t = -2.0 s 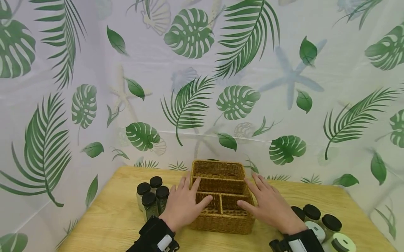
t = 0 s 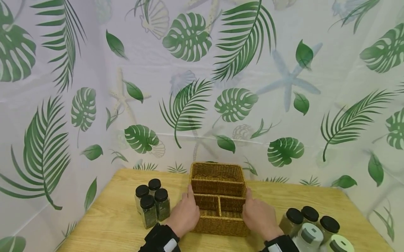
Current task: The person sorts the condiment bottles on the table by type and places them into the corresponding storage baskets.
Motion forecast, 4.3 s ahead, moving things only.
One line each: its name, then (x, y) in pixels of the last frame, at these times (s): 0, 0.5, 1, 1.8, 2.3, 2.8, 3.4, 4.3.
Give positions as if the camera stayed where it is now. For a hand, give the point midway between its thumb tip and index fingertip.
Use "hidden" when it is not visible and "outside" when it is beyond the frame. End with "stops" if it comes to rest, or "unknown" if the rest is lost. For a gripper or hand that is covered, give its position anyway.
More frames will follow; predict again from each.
wicker divided basket: (218, 198) (219, 199) (218, 199) (219, 205) (219, 209) (220, 215) (220, 221) (220, 223)
left hand: (202, 189) (201, 190) (201, 189) (200, 194) (200, 199) (199, 205) (199, 212) (197, 215)
right hand: (249, 189) (249, 190) (249, 189) (250, 195) (251, 200) (252, 207) (254, 213) (253, 216)

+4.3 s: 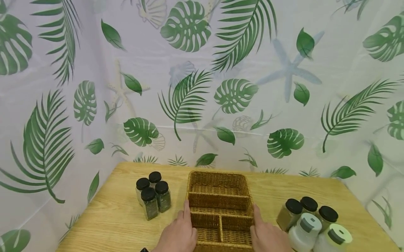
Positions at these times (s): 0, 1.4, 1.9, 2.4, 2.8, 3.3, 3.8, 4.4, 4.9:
white shaker with blue cap: (305, 232) (305, 232) (305, 232) (301, 227) (300, 228) (291, 225) (269, 203) (236, 172) (214, 173)
right hand: (253, 207) (254, 203) (288, 199) (301, 211) (302, 212) (292, 210) (271, 187) (239, 159) (216, 160)

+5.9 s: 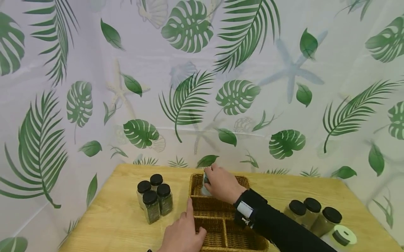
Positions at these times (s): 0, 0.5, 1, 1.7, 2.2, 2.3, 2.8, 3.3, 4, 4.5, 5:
white shaker with pale green cap: (340, 239) (340, 239) (340, 239) (340, 239) (340, 239) (340, 239) (340, 239) (333, 241) (332, 244) (328, 237) (311, 224)
right hand: (211, 173) (214, 172) (234, 177) (279, 187) (306, 199) (311, 201) (325, 216) (327, 222) (329, 225) (325, 219) (310, 209)

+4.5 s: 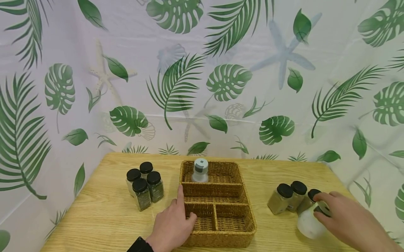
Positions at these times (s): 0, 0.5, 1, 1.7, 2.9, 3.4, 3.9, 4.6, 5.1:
white shaker with pale green cap: (314, 220) (299, 210) (276, 195) (241, 180) (228, 169) stops
right hand: (310, 201) (296, 193) (273, 178) (242, 163) (229, 155) (226, 160) (226, 162) (226, 161) (237, 161)

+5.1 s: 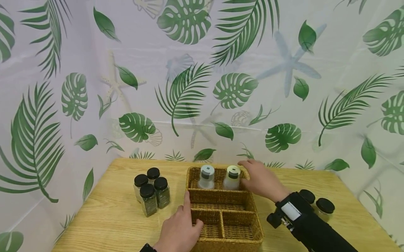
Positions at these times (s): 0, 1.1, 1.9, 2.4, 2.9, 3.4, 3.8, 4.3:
black-lidded jar of brown spice: (285, 211) (285, 211) (285, 208) (285, 208) (283, 208) (283, 208) (285, 199) (272, 191)
right hand: (243, 168) (281, 184) (284, 193) (283, 194) (281, 193) (280, 194) (281, 186) (271, 179)

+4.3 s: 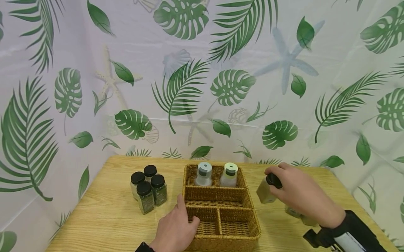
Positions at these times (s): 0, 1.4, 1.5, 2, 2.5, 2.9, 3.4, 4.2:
black-lidded jar of brown spice: (269, 188) (212, 192) (210, 193) (205, 193) (201, 194) stops
right hand: (268, 176) (213, 180) (212, 182) (207, 186) (202, 186) (200, 186) (200, 184) (224, 183)

